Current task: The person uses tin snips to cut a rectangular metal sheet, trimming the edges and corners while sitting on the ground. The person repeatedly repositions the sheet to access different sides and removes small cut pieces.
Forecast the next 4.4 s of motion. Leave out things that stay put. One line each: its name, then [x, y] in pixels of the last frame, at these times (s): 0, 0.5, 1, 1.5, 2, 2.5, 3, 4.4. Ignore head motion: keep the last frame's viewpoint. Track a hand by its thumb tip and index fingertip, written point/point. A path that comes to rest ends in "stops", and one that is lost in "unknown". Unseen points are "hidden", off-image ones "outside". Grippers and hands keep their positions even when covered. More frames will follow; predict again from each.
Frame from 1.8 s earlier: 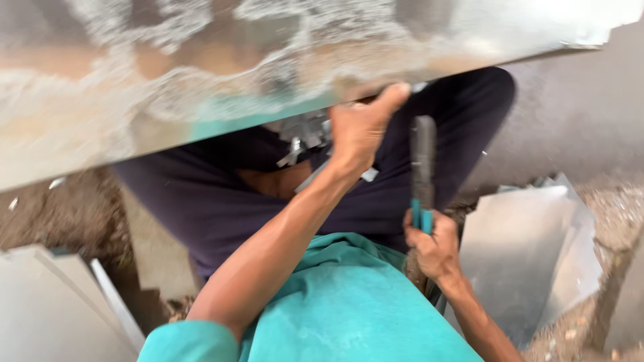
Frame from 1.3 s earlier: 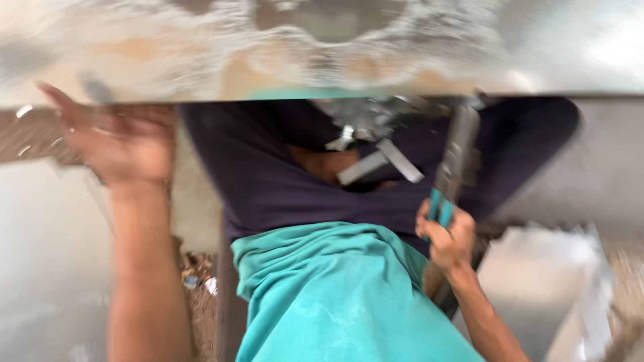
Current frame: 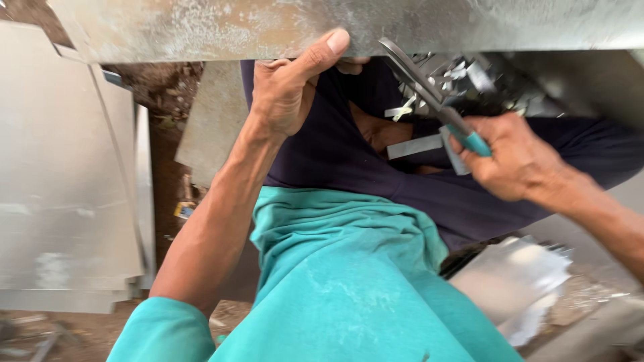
large galvanized metal sheet: [332, 22] [313, 27] [322, 18] outside [393, 9] [314, 26] outside outside
tin snips with teal handles: [438, 103] [443, 133] [472, 124] [446, 231] [433, 223] stops
small dark notched metal gauge: [490, 162] [490, 162] [490, 162] [490, 162] [500, 156] [512, 148] [524, 140] [571, 76]
left hand: [336, 45]/[349, 32] [448, 91]/[454, 72] [460, 70]/[456, 59] [428, 152]/[423, 120] [215, 129]/[218, 116] [232, 155]/[240, 143] [468, 120]/[453, 137] [482, 104]/[475, 119]
right hand: [468, 158]/[467, 159] [406, 198]/[401, 189] [473, 166]/[479, 161] [467, 258]/[479, 239] [498, 84]/[494, 102] [491, 108]/[493, 128] [561, 145]/[570, 139] [627, 93]/[634, 78]

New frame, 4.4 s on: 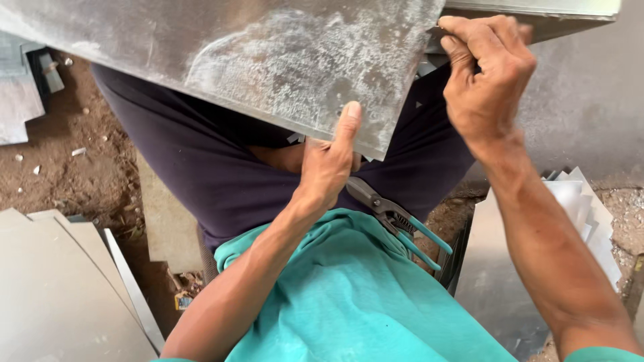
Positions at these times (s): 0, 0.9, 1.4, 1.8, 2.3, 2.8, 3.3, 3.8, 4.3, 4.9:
large galvanized metal sheet: [252, 50] [307, 51] [357, 52] [351, 56] [271, 107] [207, 90] [186, 85] [169, 81] [167, 80] [178, 73]
tin snips with teal handles: [389, 212] [427, 217] [437, 168] [436, 158] [383, 210] [291, 172] [288, 169] [260, 153] [270, 144] [327, 155]
small dark notched metal gauge: [439, 38] [429, 143] stops
left hand: [350, 106]/[358, 119] [388, 105]/[388, 103] [447, 110]/[441, 103] [442, 101]/[439, 94] [193, 134]/[195, 135] [193, 171]/[203, 164] [186, 166]/[196, 166] [189, 166]/[198, 169] [171, 175]/[172, 174] [151, 144]/[172, 160]
right hand: [447, 47]/[444, 33] [430, 252]/[428, 240] [432, 233]/[411, 202] [420, 215]/[408, 206] [400, 252]/[387, 245] [329, 225]/[305, 203] [314, 205]/[306, 199] [293, 194]/[286, 186] [311, 177]/[312, 178] [361, 185]/[344, 177]

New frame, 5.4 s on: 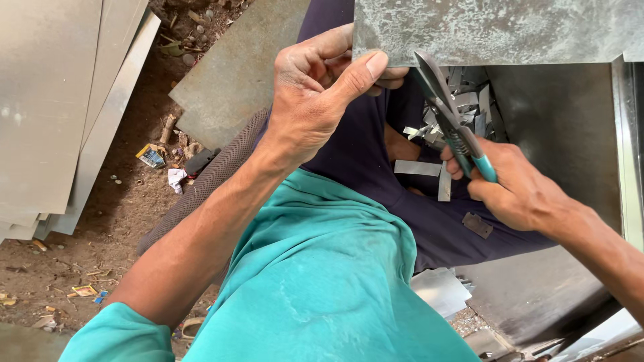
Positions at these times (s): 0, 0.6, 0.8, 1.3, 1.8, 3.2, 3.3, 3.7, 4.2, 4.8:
large galvanized metal sheet: [498, 28] [474, 35] [529, 76] [572, 113] [575, 119] [532, 81] [504, 82] [485, 91] [475, 91] [516, 67]
tin snips with teal handles: [451, 123] [446, 123] [475, 209] [524, 239] [524, 230] [485, 225] [456, 225] [442, 179] [444, 172] [423, 225]
left hand: [374, 68]/[384, 38] outside/[400, 23] [523, 124]/[517, 111] [589, 207]/[579, 200] [587, 206]/[577, 198] [567, 203]/[558, 198] [531, 178]/[524, 172] [463, 130]/[467, 116] [459, 128]/[459, 114] outside
right hand: [478, 187]/[451, 160] [481, 194]/[461, 179] [462, 262]/[444, 234] [477, 265]/[477, 226] [477, 259]/[484, 222] [454, 240]/[452, 237] [442, 261]/[435, 250] [451, 236]/[434, 204] [454, 222]/[443, 207] [434, 274]/[432, 274]

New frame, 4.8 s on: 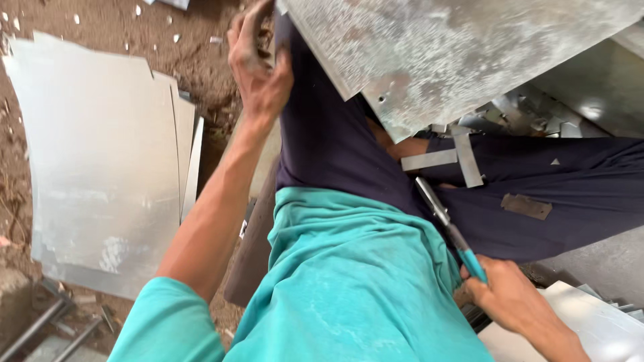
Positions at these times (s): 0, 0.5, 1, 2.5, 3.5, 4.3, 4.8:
large galvanized metal sheet: [443, 45] [425, 37] outside outside [632, 166] [595, 192] [587, 189]
tin snips with teal handles: [448, 226] [431, 210] [473, 298] stops
small dark notched metal gauge: [526, 206] [526, 206] [526, 206] [526, 206] [490, 269] [618, 295] [605, 321]
left hand: [277, 35]/outside [295, 61]/[294, 38] [547, 282]/[555, 267] outside [595, 271]/outside [588, 246]/outside [576, 243]/outside
right hand: [467, 277]/[469, 278] [435, 231]/[433, 218] [420, 274]/[421, 264] outside/[588, 360] [537, 301]/[549, 292] outside outside

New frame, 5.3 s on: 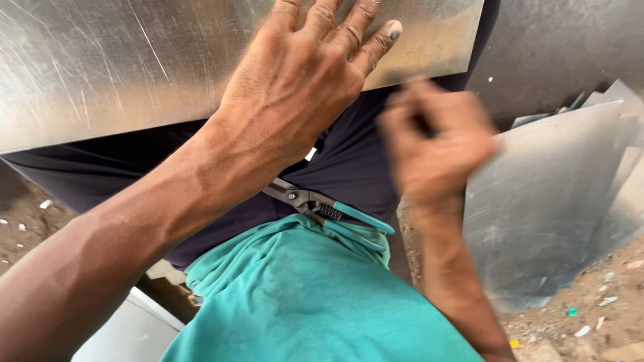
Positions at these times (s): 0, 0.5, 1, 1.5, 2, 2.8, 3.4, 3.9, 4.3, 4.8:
large galvanized metal sheet: [181, 55] [177, 67] [178, 72] [105, 170] [109, 168] [117, 115] [192, 81] [180, 100] [181, 96] [135, 86]
tin snips with teal handles: [314, 203] [314, 203] [327, 186] [426, 198] [285, 137] [366, 144] [354, 136] [358, 140] [359, 137] [392, 91]
small dark notched metal gauge: [449, 109] [428, 114] [412, 118] stops
left hand: [318, 86]/[381, 22] [320, 79]/[381, 30] [305, 63]/[316, 42] [70, 213]/[64, 192] [152, 210]/[143, 182] [212, 135]/[229, 117] [291, 78]/[301, 60] [296, 110]/[303, 99] [299, 126]/[308, 112] [281, 100]/[298, 89]
right hand: [392, 88]/[405, 77] [431, 84]/[438, 82] [375, 224]/[374, 191] [421, 212]/[418, 200] [324, 198]/[303, 179] [357, 216]/[349, 186] [332, 199]/[319, 182] [326, 196]/[318, 187] [322, 191]/[317, 183] [385, 162]/[383, 157]

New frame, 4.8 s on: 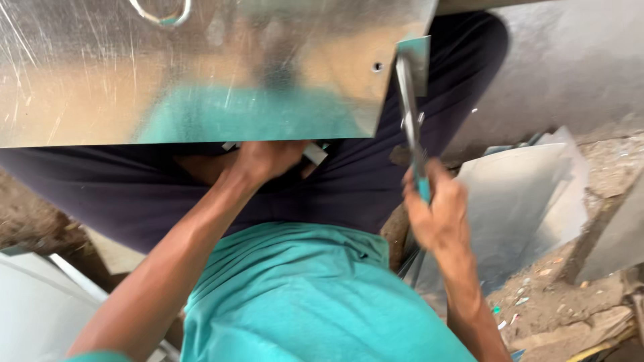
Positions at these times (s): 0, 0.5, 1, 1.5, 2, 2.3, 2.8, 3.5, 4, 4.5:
large galvanized metal sheet: [201, 65] [214, 33] [202, 16] outside outside [218, 45] [231, 69] [225, 72] [222, 74] [233, 48]
tin snips with teal handles: [414, 136] [408, 171] [429, 184] [407, 114] [406, 116] [397, 182] [348, 132] [329, 115] [361, 169] [366, 155]
narrow metal offcut strip: [418, 65] [425, 30] hidden hidden hidden hidden hidden hidden hidden hidden
narrow metal offcut strip: hidden hidden hidden hidden hidden hidden hidden hidden [257, 140] [356, 107]
left hand: [337, 120]/[350, 113] [411, 67]/[417, 48] [363, 101]/[368, 96] [421, 67]/[415, 60] [429, 66]/[422, 58] [339, 84]/[336, 81] [260, 133]/[246, 106] [263, 131]/[246, 100] [252, 141]/[255, 126] [353, 94]/[363, 89]
right hand: [402, 195]/[400, 190] [390, 226]/[382, 220] [400, 222]/[391, 213] [366, 172]/[357, 151] [367, 168]/[359, 156] [393, 225]/[385, 215] [389, 179]/[364, 151] [374, 149]/[373, 145] [391, 219]/[369, 199] [353, 214]/[342, 191]

